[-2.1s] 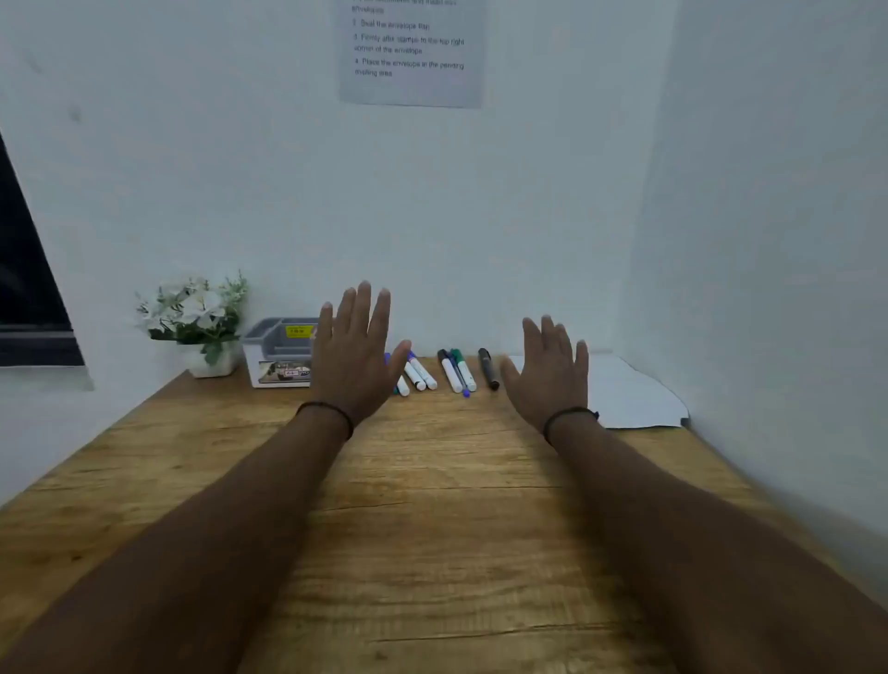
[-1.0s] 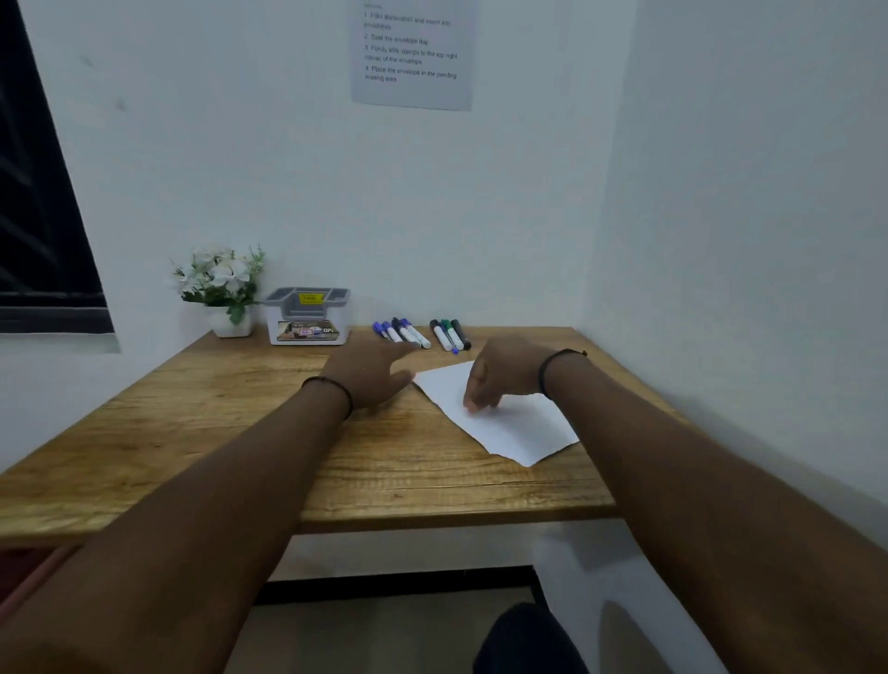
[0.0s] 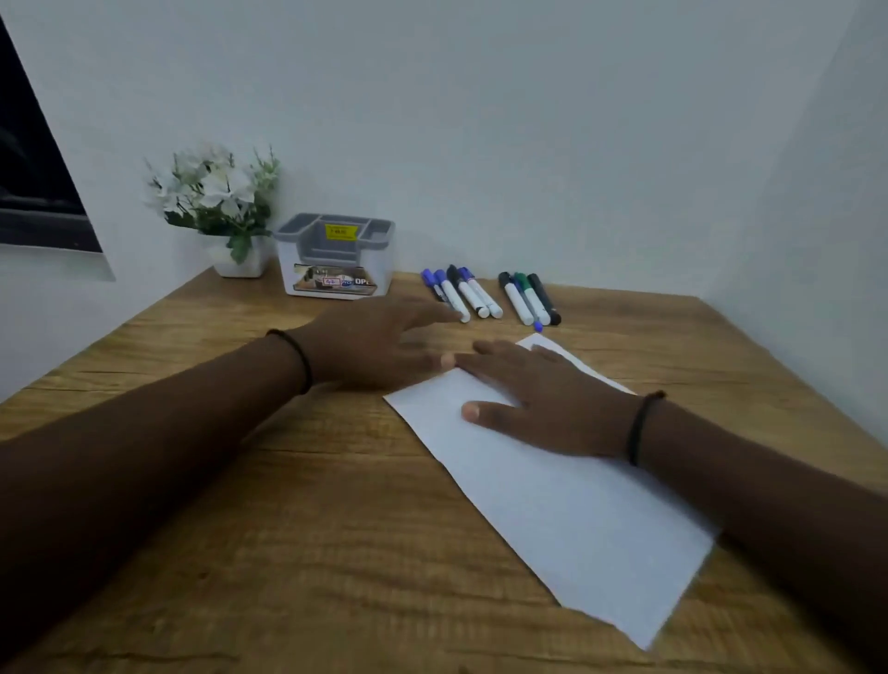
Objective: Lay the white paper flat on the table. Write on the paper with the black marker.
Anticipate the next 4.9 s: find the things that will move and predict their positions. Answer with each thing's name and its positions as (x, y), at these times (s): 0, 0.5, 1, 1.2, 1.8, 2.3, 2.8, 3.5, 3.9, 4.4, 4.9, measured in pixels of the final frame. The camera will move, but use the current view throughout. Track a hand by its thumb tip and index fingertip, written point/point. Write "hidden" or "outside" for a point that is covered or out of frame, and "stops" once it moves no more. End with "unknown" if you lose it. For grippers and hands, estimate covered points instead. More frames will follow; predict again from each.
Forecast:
white paper sheet: (555, 472) (576, 466) (576, 466) (576, 466) (576, 466) (576, 466) (576, 466) (576, 466) (576, 466) (616, 455) (604, 457)
black marker: (544, 299) (544, 299) (544, 299) (544, 299) (543, 297) (488, 259) (472, 306) (544, 333) (562, 327) (559, 374) (590, 321)
black marker cap: (534, 281) (534, 281) (534, 281) (534, 281) (534, 281) (453, 248) (450, 300) (412, 279) (444, 328) (441, 352) (443, 360)
left hand: (453, 356)/(464, 310) (452, 382)/(464, 327) (448, 388)/(462, 333) (454, 388)/(469, 338) (471, 363)/(477, 307) (460, 268)/(455, 211) (467, 309)/(465, 308) (417, 287)/(405, 295) (457, 333)/(467, 337) (478, 399)/(482, 378) (476, 409)/(500, 371)
right hand: (467, 401)/(454, 354) (467, 404)/(469, 351) (486, 390)/(483, 368) (537, 315)/(536, 333) (554, 293)/(571, 300) (531, 273)/(515, 274) (480, 308)/(495, 327) (529, 312)/(500, 290) (521, 319)/(537, 331) (528, 424)/(515, 368) (555, 297)/(506, 340)

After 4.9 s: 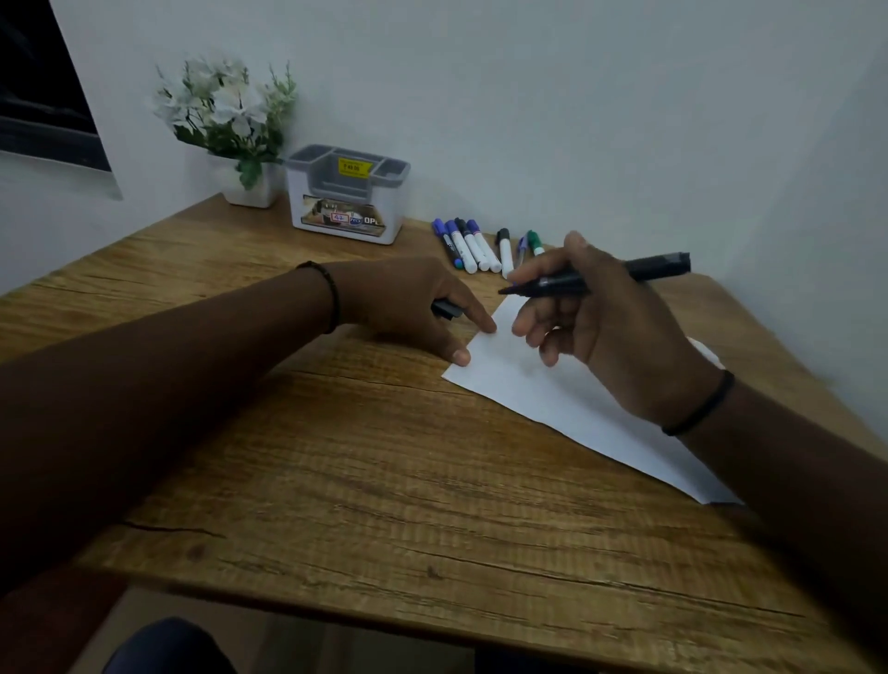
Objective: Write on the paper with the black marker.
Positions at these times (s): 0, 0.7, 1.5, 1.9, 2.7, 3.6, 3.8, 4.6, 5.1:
black marker: (599, 277) (550, 322) (552, 336) (554, 334) (548, 334) (556, 331) (558, 330) (560, 322) (572, 314)
left hand: (474, 353)/(502, 321) (462, 360)/(499, 321) stops
right hand: (568, 243)/(512, 285) (499, 340)/(498, 339) (496, 347)/(501, 353) (500, 345)/(506, 351) (498, 345)/(503, 353) (505, 343)/(511, 349) (505, 341)/(513, 348) (508, 332)/(514, 339) (518, 324)/(524, 332)

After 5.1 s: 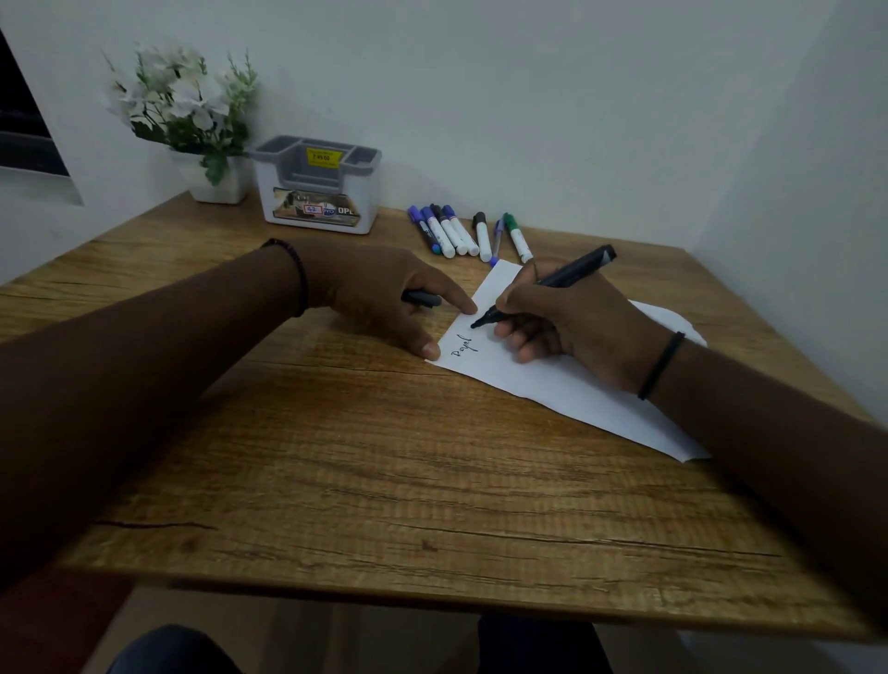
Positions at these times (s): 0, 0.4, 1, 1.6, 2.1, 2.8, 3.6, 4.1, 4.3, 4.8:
black marker: (547, 285) (540, 288) (540, 288) (545, 287) (546, 284) (548, 284) (545, 281) (545, 281) (548, 281) (568, 274)
right hand: (497, 302)/(503, 309) (493, 309)/(501, 313) (493, 307)/(500, 312) (498, 305)/(511, 309) (495, 303)/(506, 309) (497, 303)/(509, 308) (497, 297)/(504, 301) (498, 297)/(509, 300) (499, 297)/(513, 301) (518, 275)/(512, 287)

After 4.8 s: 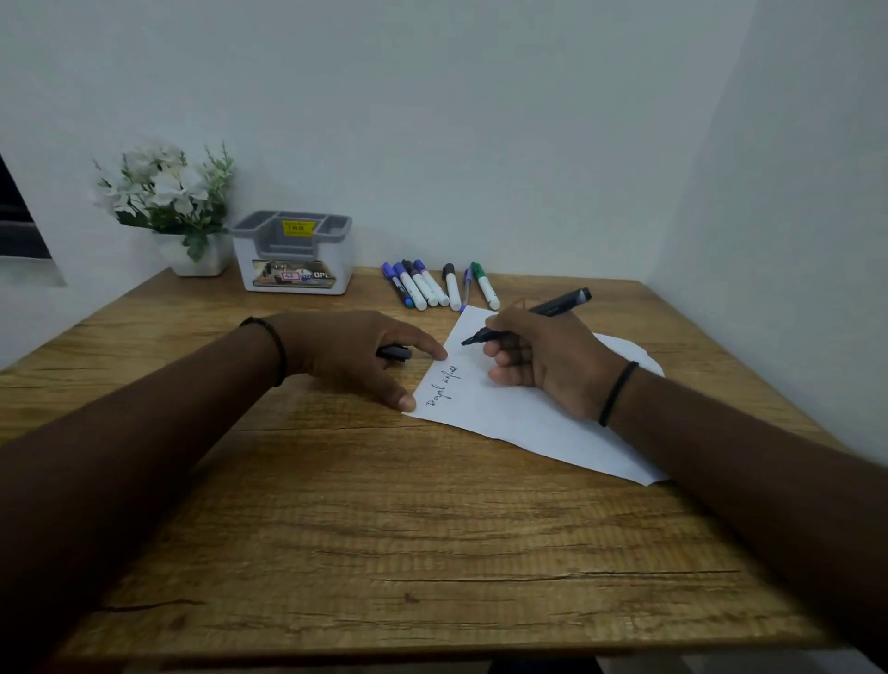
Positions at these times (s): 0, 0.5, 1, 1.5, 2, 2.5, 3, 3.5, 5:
black marker: (530, 315) (498, 286) (475, 307) (467, 311) (476, 314) (412, 321) (297, 283) (263, 164) (261, 195)
black marker cap: (394, 353) (376, 303) (394, 312) (406, 316) (417, 319) (365, 312) (279, 242) (268, 115) (262, 184)
left hand: (422, 401)/(455, 350) (384, 316)/(378, 310) (399, 325)/(404, 318) (408, 321)/(414, 314) (420, 314)/(424, 319) (333, 190)/(407, 254) (266, 65)/(341, 149) (145, 139)/(200, 183) (391, 283)/(381, 298)
right hand: (484, 320)/(480, 332) (487, 283)/(484, 283) (492, 293)/(471, 299) (471, 303)/(468, 315) (474, 305)/(480, 313) (410, 328)/(406, 337) (276, 286)/(299, 299) (243, 188)/(266, 182) (507, 258)/(514, 269)

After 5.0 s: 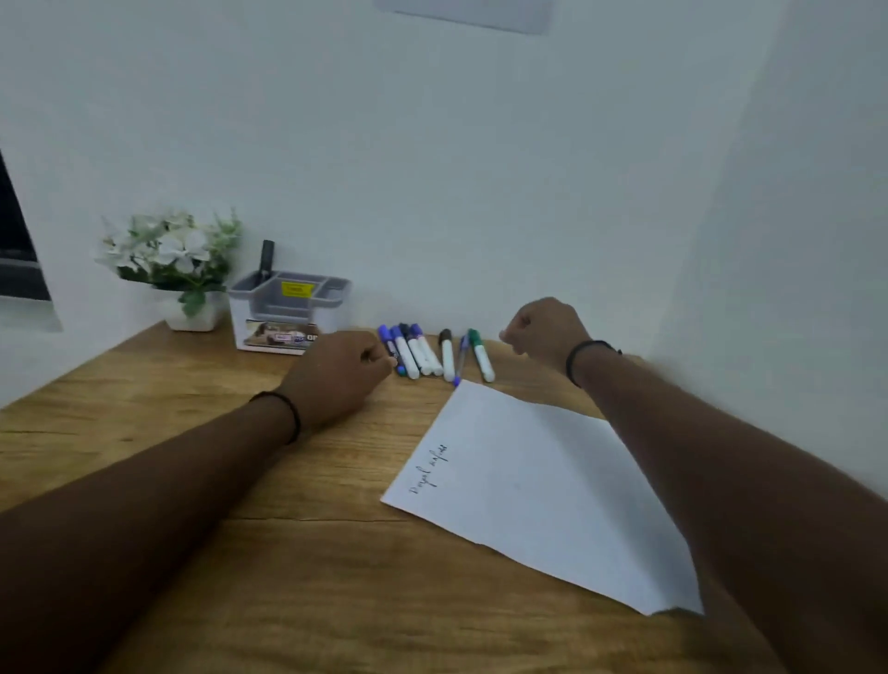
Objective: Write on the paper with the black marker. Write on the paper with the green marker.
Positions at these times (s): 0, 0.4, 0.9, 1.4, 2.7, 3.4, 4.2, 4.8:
green marker with white barrel: (481, 356) (491, 357) (497, 362) (466, 419) (520, 444) (492, 416) (507, 410) (506, 409)
green marker cap: (475, 338) (481, 338) (460, 360) (418, 407) (381, 433) stops
left hand: (387, 358)/(375, 373) (412, 354)/(401, 366) (475, 379)/(482, 323) (439, 403)/(407, 399) (415, 485)/(450, 438) (412, 480)/(452, 417) (414, 490)/(457, 427) (414, 495)/(459, 428)
right hand: (507, 336)/(514, 348) (490, 354)/(504, 355) (505, 348)/(500, 362) (444, 412)/(458, 409) (483, 434)/(462, 444) (463, 435)/(471, 435) (476, 431)/(493, 431) (470, 428)/(488, 429)

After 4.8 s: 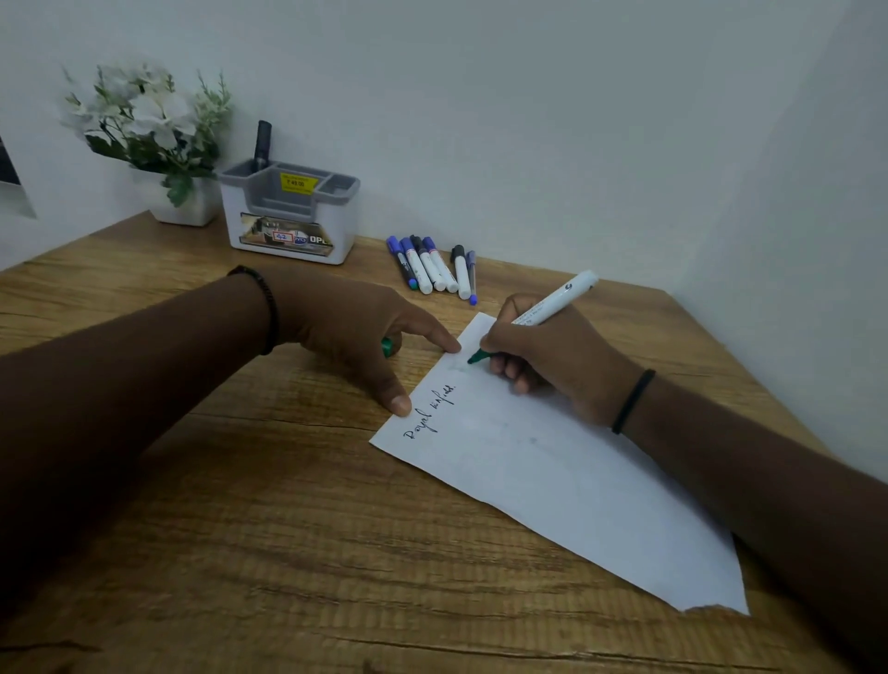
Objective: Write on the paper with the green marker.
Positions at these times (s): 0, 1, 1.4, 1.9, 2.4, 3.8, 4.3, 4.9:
green marker with white barrel: (536, 315) (552, 313) (533, 306) (529, 306) (557, 302) (542, 300) (548, 300) (559, 298)
right hand: (483, 343)/(505, 344) (503, 342)/(530, 341) (485, 331)/(500, 341) (481, 328)/(492, 336) (504, 309)/(511, 320) (499, 317)/(506, 327) (507, 316)/(515, 325) (518, 317)/(528, 318)

